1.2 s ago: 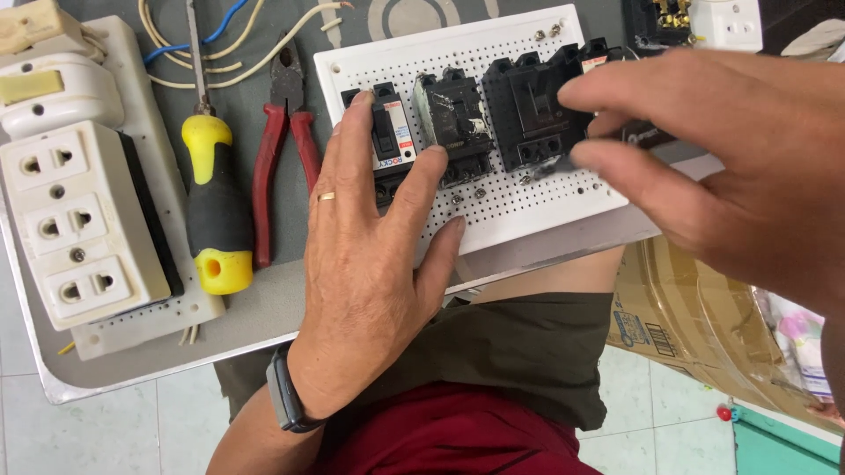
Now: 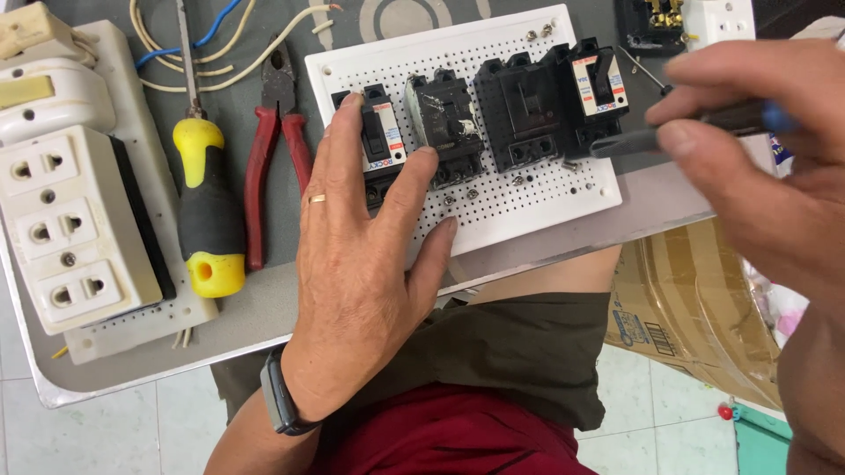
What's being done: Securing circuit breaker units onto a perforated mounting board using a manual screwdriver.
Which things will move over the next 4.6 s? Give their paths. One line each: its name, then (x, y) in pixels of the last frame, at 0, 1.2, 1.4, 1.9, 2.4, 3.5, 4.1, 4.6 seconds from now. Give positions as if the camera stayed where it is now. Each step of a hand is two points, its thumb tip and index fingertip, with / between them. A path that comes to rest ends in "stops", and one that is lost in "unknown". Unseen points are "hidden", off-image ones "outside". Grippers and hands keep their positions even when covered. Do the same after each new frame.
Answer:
black precision screwdriver with blue cap: (706, 128) (697, 141) (682, 141) (669, 137) (657, 141) (658, 152) (659, 145) (664, 141)
small metal screw: (570, 166) (557, 173) (544, 175) (537, 172) stops
right hand: (675, 127)/(684, 62) (718, 111)/(722, 56) (699, 109)/(703, 54) (680, 112)/(686, 49) (669, 115)/(681, 54) (670, 124)/(683, 63) (672, 111)/(689, 55) (676, 101)/(691, 50)

